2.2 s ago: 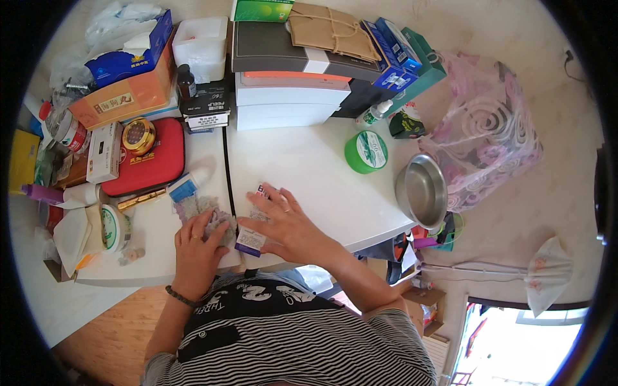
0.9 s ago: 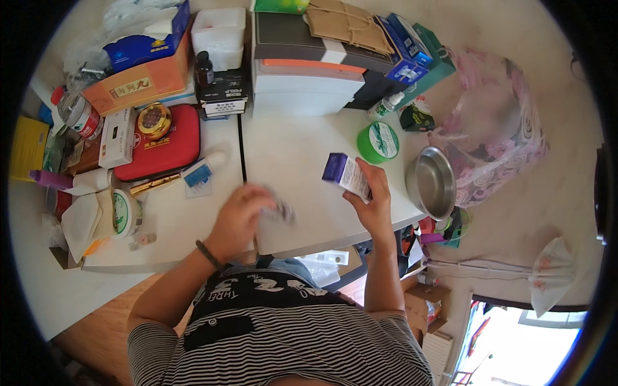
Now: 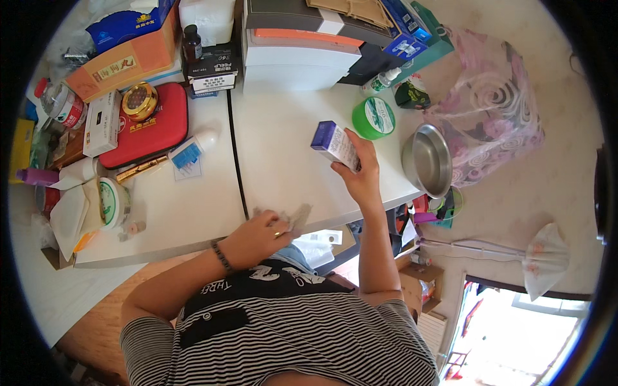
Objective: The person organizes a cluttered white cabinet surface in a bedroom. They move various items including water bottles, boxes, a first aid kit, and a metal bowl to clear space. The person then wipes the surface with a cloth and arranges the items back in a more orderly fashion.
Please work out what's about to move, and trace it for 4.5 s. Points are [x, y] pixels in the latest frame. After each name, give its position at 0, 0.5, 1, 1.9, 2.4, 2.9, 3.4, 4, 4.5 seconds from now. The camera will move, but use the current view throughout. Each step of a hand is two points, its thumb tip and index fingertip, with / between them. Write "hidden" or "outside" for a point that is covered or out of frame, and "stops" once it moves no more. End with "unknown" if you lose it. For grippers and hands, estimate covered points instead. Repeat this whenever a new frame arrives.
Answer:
crumpled grey wiping cloth: [288, 221] [264, 178] [445, 157] [454, 159] [420, 163] stops
purple and white carton: [336, 146] [293, 142] [297, 142] [297, 142] [297, 142] [297, 142] [280, 98] [287, 99] [287, 99]
blue bottle with round white cap: [192, 150] [192, 150] [192, 150] [192, 150] [192, 150] [192, 150] [192, 150] [199, 143] [206, 111]
left hand: [277, 242]/[292, 232] [256, 171]/[269, 162] [432, 154]/[439, 137] [387, 150]/[397, 146] [291, 159]/[303, 150] [233, 205]/[238, 195] [182, 237]/[184, 229] [163, 247]/[164, 240] [154, 249]/[154, 241]
right hand: [334, 166]/[347, 132] [300, 173]/[308, 133] [449, 163]/[449, 165] [472, 155]/[473, 154] [437, 162]/[438, 161] [338, 159]/[345, 131] [297, 114]/[292, 87] [225, 147]/[214, 119] [225, 113]/[218, 84]

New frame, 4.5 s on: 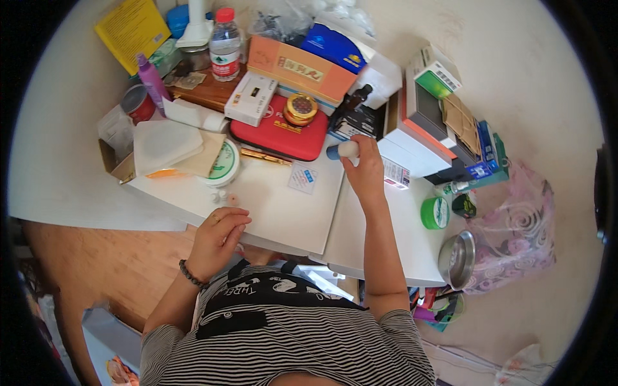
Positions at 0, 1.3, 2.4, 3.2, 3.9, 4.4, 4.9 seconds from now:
blue bottle with round white cap: [342, 151] [342, 143] [337, 137] stops
small clear dropper bottle: [215, 198] [215, 198] [291, 204] [426, 110] [421, 82] [431, 85] [431, 85]
small clear dropper bottle: [223, 195] [223, 195] [304, 204] [454, 129] [438, 91] stops
small peach-colored vial: [233, 200] [233, 200] [309, 210] [452, 134] [433, 92] [443, 97] [441, 99]
left hand: [240, 227]/[246, 221] [209, 213]/[206, 195] [289, 210]/[296, 197] [419, 122]/[424, 103] [410, 87]/[414, 72] [397, 163]/[406, 144] [161, 175]/[162, 146]
right hand: [346, 158]/[355, 135] [342, 151]/[357, 129] [299, 212]/[301, 200] [434, 134]/[442, 123] [422, 99]/[438, 85] [438, 105]/[454, 94] [281, 186]/[283, 167]

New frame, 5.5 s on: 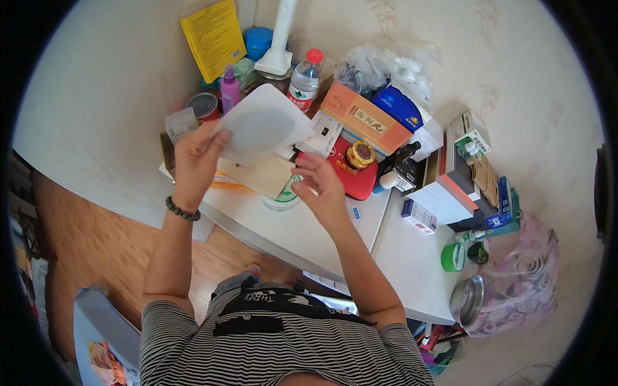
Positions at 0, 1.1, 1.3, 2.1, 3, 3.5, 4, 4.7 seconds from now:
translucent white square lid: [262, 125] [406, 260] [407, 271] [419, 271] [482, 163] [486, 175] stops
flat beige pouch: [259, 175] [259, 175] [259, 175] [259, 175] [259, 175] [259, 175] [308, 187] [347, 239]
small clear packet with blue label: [354, 213] [354, 213] [397, 208] hidden hidden [353, 211] stops
left hand: [230, 137]/[235, 127] [354, 214]/[361, 212] [407, 212]/[409, 208] [460, 236]/[470, 223] [393, 236]/[398, 227] [259, 203]/[273, 180] [285, 210]/[298, 195] [281, 207]/[287, 167]
right hand: [296, 183]/[304, 160] [412, 265]/[421, 255] [414, 274]/[419, 266] [424, 276]/[426, 267] [478, 182]/[477, 169] [450, 208]/[458, 194] [343, 220]/[328, 195] [366, 242]/[378, 227]

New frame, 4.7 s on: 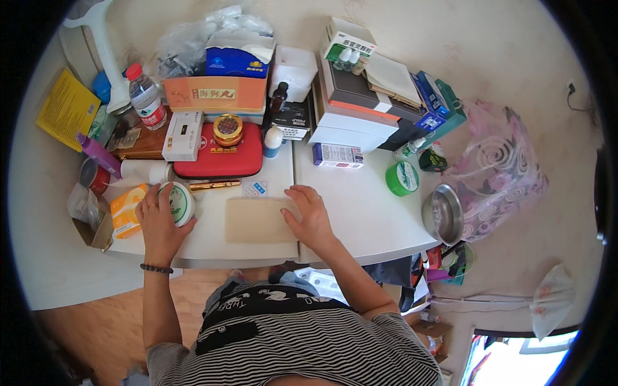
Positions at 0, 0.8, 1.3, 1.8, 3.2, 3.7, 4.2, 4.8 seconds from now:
white jar with green label: [177, 205] [374, 195] [380, 187] [411, 171] [381, 157] [388, 155] [401, 156] [408, 154]
bright green jar: [402, 179] [402, 179] [402, 179] [402, 179] [402, 179] [382, 167] [387, 166] [394, 166]
small clear spray bottle: [409, 149] [409, 149] [409, 149] [409, 149] [421, 154] [432, 150] stops
slim gold tube: [214, 184] [210, 210] [221, 198] [222, 197] [220, 197] [220, 197] [223, 197] [232, 197]
left hand: [189, 222]/[169, 185] [245, 211]/[246, 187] [216, 206]/[220, 191] [217, 205]/[220, 191] [214, 206]/[218, 192] [216, 206]/[220, 192] [219, 205]/[222, 192] [225, 208]/[229, 191]
right hand: [285, 212]/[290, 191] [385, 198]/[385, 189] [366, 198]/[401, 180] [402, 177]/[433, 169] [408, 162]/[418, 159] [372, 174]/[401, 157] [387, 179]/[404, 161] [402, 173]/[418, 164]

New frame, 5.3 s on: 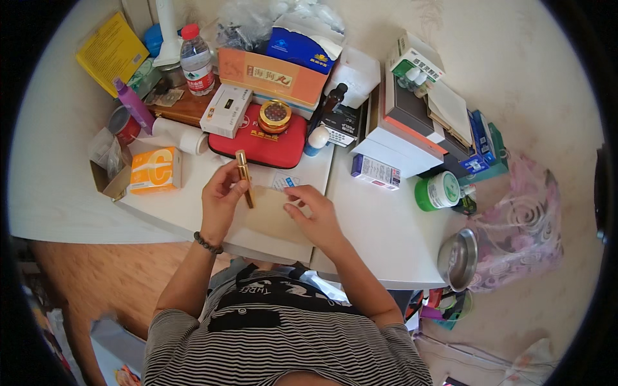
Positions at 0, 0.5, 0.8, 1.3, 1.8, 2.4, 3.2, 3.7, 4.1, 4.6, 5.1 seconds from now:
slim gold tube: [245, 179] [317, 192] [420, 190] [418, 173] [422, 172] hidden hidden hidden hidden hidden [421, 171]
white box with small black picture: [226, 110] [226, 110] [226, 110] [226, 110] [226, 110] [226, 110] [225, 189] [232, 200] [254, 195] [312, 219] [365, 232]
left hand: [245, 183]/[244, 165] [306, 200]/[310, 188] [326, 199]/[329, 196] [327, 218]/[329, 215] [318, 219]/[322, 215] [278, 134]/[267, 103] [218, 214]/[212, 180] [228, 226]/[219, 182] [248, 226]/[233, 178] [301, 218]/[298, 184] [346, 219]/[350, 202]
right hand: [287, 207]/[289, 191] [303, 211]/[310, 202] [403, 191]/[410, 190] [409, 175]/[415, 178] [407, 176]/[417, 175] [367, 205]/[379, 190] [367, 206]/[372, 195] [257, 207]/[268, 166] [270, 205]/[278, 172] [331, 199]/[323, 185] [391, 217]/[376, 215]

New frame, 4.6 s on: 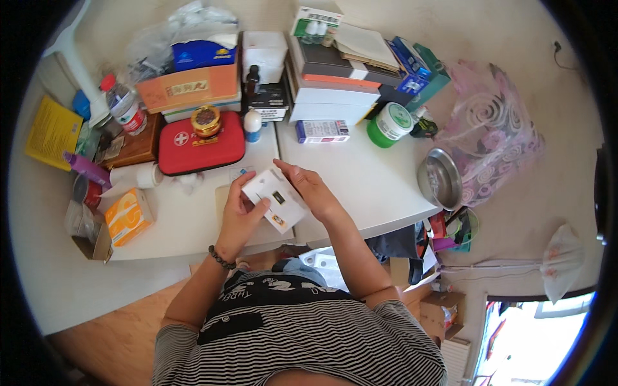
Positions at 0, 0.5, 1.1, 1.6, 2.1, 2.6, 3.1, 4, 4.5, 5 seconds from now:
white jar with green label: [395, 121] [395, 121] [395, 121] [389, 122] [395, 128] [410, 138] [416, 136] stops
bright green jar: [381, 133] [381, 133] [381, 133] [374, 135] [380, 140] [394, 147] [403, 148] stops
white box with small black picture: [276, 198] [333, 189] [344, 176] [343, 176] [343, 175] [347, 174] [344, 174] [337, 178] [344, 172] [341, 179]
left hand: [266, 200]/[251, 172] [310, 185]/[307, 169] [322, 168]/[321, 160] [316, 166]/[318, 160] [316, 165]/[319, 160] [321, 164]/[322, 158] [323, 163]/[322, 156] [340, 191]/[327, 163] [329, 192]/[341, 161] [327, 189]/[334, 169]
right hand: [285, 172]/[275, 163] [351, 165]/[337, 170] [376, 152]/[397, 146] [367, 135]/[398, 128] [374, 141]/[401, 134] [388, 149]/[414, 145] [356, 181]/[360, 165] [342, 186]/[339, 166] [348, 188]/[347, 165] [342, 198]/[345, 172]

